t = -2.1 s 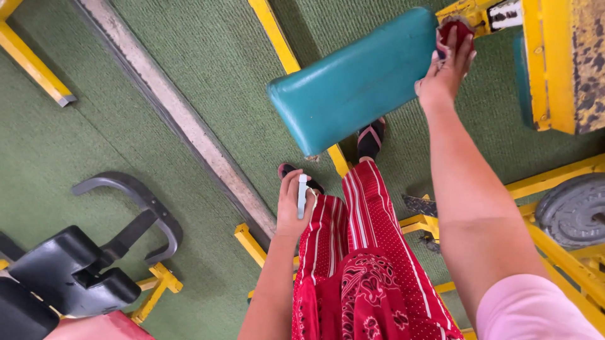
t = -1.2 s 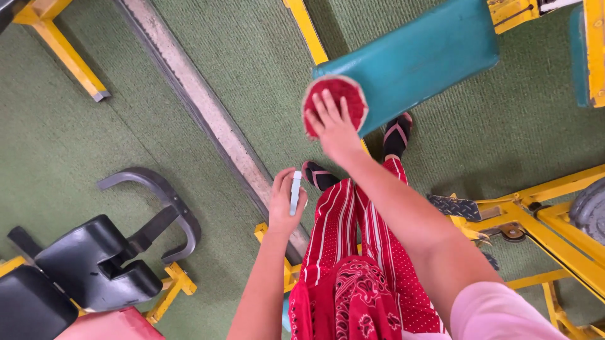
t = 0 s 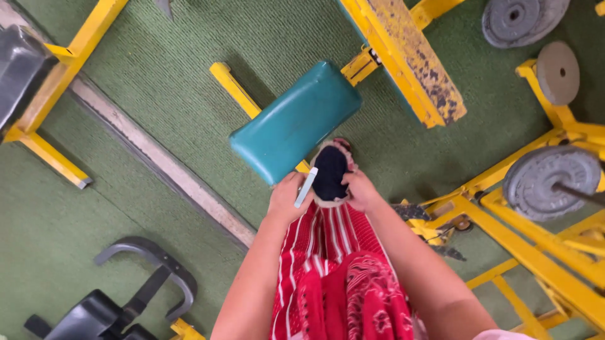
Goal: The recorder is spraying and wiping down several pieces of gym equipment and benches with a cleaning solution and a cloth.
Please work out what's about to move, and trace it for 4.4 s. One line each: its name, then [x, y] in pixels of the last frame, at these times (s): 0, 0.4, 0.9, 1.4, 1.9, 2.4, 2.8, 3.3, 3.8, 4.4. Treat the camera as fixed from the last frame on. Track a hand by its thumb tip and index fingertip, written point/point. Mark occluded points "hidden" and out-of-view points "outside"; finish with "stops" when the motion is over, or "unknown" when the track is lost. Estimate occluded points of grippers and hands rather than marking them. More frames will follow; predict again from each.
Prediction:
round red and navy cleaning cloth: [330, 174] [285, 203] [341, 165] [427, 72] outside [456, 92] outside [416, 27] outside [398, 88]
pale green spray bottle with light blue trigger: [305, 188] [274, 215] [271, 199] [312, 131] [319, 125] [359, 96] [355, 107] [360, 101] [342, 107] [334, 144]
left hand: [311, 191]/[307, 179] [276, 218]/[274, 205] [277, 211]/[275, 188] [319, 136]/[315, 116] [328, 125]/[320, 106] [368, 100]/[360, 75] [363, 111]/[355, 84] [368, 107]/[361, 80] [350, 115]/[341, 85] [342, 149]/[335, 124]
right hand: [341, 181]/[332, 162] [291, 206]/[279, 187] [348, 174]/[338, 136] [426, 105]/[420, 67] outside [460, 90]/[454, 94] outside [422, 36]/[426, 25] outside [403, 109]/[396, 88]

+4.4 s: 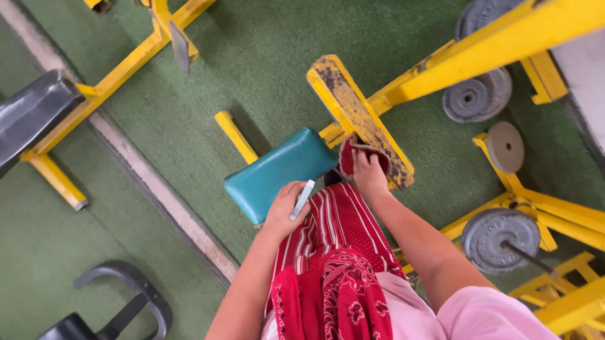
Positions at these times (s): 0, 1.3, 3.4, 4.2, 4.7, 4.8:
round red and navy cleaning cloth: [359, 157] [396, 282] hidden hidden hidden outside
pale green spray bottle with light blue trigger: [302, 200] [356, 283] [461, 186] outside outside outside
left hand: [307, 204]/[304, 185] [362, 288]/[365, 279] [477, 185]/[498, 165] outside outside outside
right hand: [363, 173]/[359, 157] [410, 289]/[397, 266] unknown

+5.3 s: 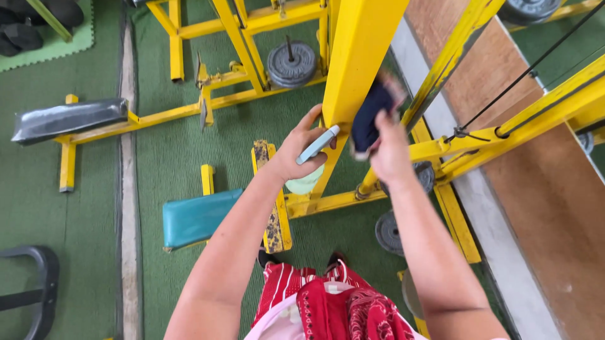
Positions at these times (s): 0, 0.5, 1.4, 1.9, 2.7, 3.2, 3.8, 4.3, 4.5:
round red and navy cleaning cloth: [374, 113] [340, 167] [304, 206] [301, 130] [311, 181] [312, 190] [307, 164] [287, 224] [296, 214]
pale green spray bottle with light blue trigger: [311, 161] [314, 156] [277, 220] [239, 225] [253, 205] [258, 203] [256, 222] [257, 235] [261, 230]
left hand: [318, 156]/[331, 146] [323, 155]/[332, 144] [282, 224]/[290, 209] [245, 228]/[249, 217] [260, 202]/[257, 191] [266, 200]/[263, 187] [259, 227]/[262, 212] [261, 237]/[268, 223] [266, 233]/[269, 221]
right hand: [381, 115]/[369, 107] [346, 164]/[339, 159] [318, 200]/[314, 188] [307, 160]/[300, 138] [307, 190]/[308, 178] [310, 198]/[310, 188] [302, 182]/[301, 171] [290, 223]/[287, 225] [308, 212]/[301, 220]

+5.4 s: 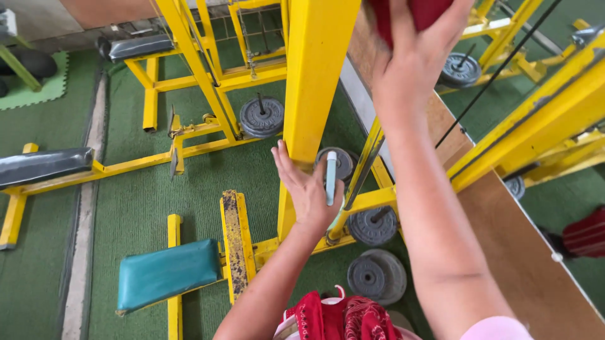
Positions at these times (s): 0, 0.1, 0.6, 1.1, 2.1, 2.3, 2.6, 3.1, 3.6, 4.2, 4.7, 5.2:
round red and navy cleaning cloth: [411, 17] [404, 29] [387, 71] [369, 148] [352, 217] [369, 212] [368, 198] [376, 194] [388, 193] [380, 193] [392, 193] [362, 258]
pale green spray bottle with light blue trigger: [332, 181] [329, 178] [330, 176] [332, 178] [332, 190] [332, 192] [329, 193] [346, 208] [380, 199] [379, 187] [379, 186] [362, 222]
left hand: [338, 182]/[329, 156] [334, 178]/[324, 154] [334, 176]/[320, 154] [334, 177]/[323, 159] [330, 185]/[321, 164] [330, 187]/[324, 166] [329, 188]/[322, 167] [347, 202]/[339, 185] [385, 199]/[386, 182] [381, 190]/[385, 170] [382, 189]/[385, 170] [364, 227]/[367, 208]
right hand: [389, 52]/[395, 2] [378, 76]/[378, 34] [370, 101]/[373, 67] unknown

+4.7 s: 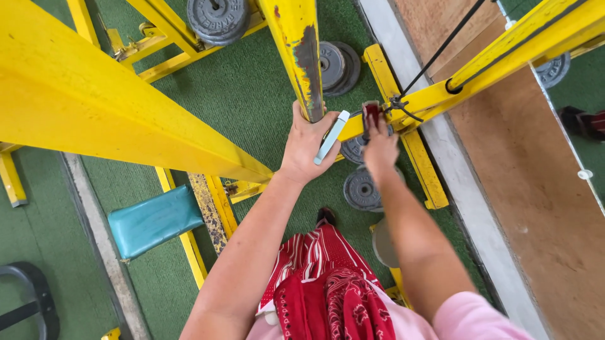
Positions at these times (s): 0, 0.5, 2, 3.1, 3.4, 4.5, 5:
round red and navy cleaning cloth: [372, 117] [337, 198] [208, 272] outside outside outside outside
pale green spray bottle with light blue trigger: [331, 139] [316, 183] [200, 296] outside outside outside outside
left hand: [336, 142]/[337, 114] [320, 188]/[321, 165] [204, 293]/[203, 284] outside outside outside outside
right hand: [366, 153]/[367, 119] [346, 189]/[339, 182] [206, 275]/[207, 255] outside outside outside outside

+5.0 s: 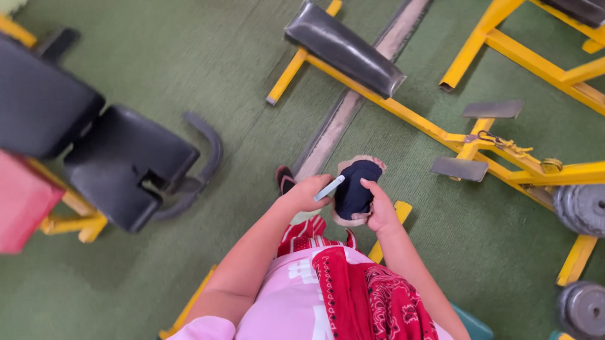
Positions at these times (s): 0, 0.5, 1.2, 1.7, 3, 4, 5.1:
round red and navy cleaning cloth: [356, 189] [338, 95] [338, 28] outside [334, 29] [343, 41] [276, 2]
pale green spray bottle with light blue trigger: [320, 195] [311, 102] [309, 43] [326, 8] [303, 28] [301, 36] [267, 26]
left hand: [328, 199]/[334, 182] [316, 106]/[318, 98] [317, 47]/[321, 37] [327, 13]/[331, 0] [304, 31]/[306, 23] [302, 39]/[307, 33] [271, 27]/[272, 23]
right hand: [363, 181]/[352, 180] [343, 86]/[340, 86] [344, 21]/[335, 25] outside/[344, 1] [337, 40]/[326, 28] [342, 50]/[335, 38] [284, 2]/[279, 4]

